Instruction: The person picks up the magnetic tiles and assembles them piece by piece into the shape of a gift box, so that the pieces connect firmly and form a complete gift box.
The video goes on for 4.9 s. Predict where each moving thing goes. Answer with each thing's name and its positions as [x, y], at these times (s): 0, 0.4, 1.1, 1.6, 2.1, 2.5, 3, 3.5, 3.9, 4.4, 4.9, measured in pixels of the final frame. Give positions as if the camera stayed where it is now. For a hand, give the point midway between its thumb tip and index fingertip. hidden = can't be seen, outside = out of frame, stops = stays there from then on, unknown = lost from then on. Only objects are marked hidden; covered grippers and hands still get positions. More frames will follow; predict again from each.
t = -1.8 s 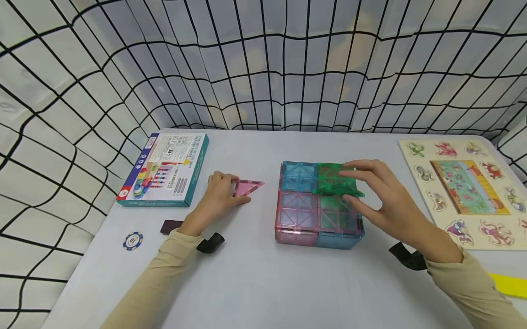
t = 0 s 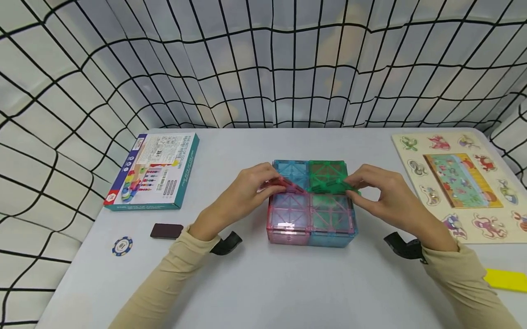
pink triangular magnetic tile: [288, 186] [287, 185] [282, 186] [282, 187] [282, 187] [279, 168] [278, 166] [278, 167] [282, 162] [283, 151] [282, 151]
green triangular magnetic tile: [334, 186] [334, 186] [335, 186] [336, 188] [336, 188] [329, 162] [324, 153] stops
multicolored magnetic tile box: [311, 203] [311, 203] [311, 203] [311, 203] [311, 204] [306, 181] [304, 172] stops
left hand: [274, 189] [273, 188] [273, 189] [238, 194] [268, 217] [266, 196] [258, 181] [266, 171] [269, 166] [262, 154] [263, 154]
right hand: [336, 192] [335, 192] [335, 190] [371, 209] [324, 223] [318, 198] [318, 187] [335, 153] [319, 157] stops

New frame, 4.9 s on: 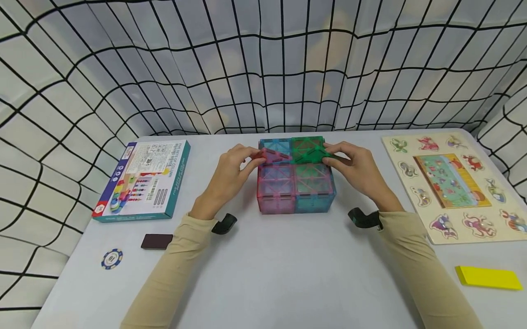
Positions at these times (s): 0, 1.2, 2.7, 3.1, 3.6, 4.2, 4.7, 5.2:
pink triangular magnetic tile: [273, 156] [233, 177] [222, 179] [222, 179] [222, 179] [222, 179] [229, 180] [234, 181]
left hand: [254, 160] [214, 174] [249, 147] [249, 146] [250, 146] [250, 147] [234, 161] [221, 181]
right hand: [313, 159] [312, 159] [259, 171] [260, 172] [260, 173] [261, 173] [281, 158] [316, 163]

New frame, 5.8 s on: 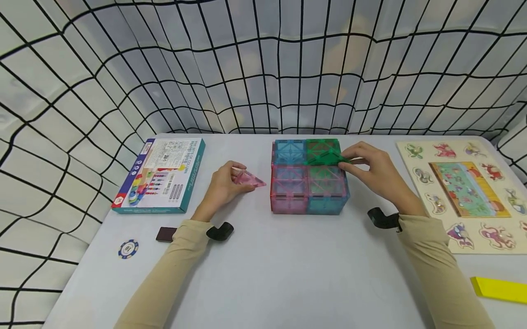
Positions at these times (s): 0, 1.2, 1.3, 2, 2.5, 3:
pink triangular magnetic tile: [247, 179] [287, 159] [288, 159] [287, 159] stops
left hand: [240, 178] [275, 160] [277, 160] [276, 162] [269, 154] unknown
right hand: [329, 165] [330, 164] [330, 164] [329, 164] [339, 155] unknown

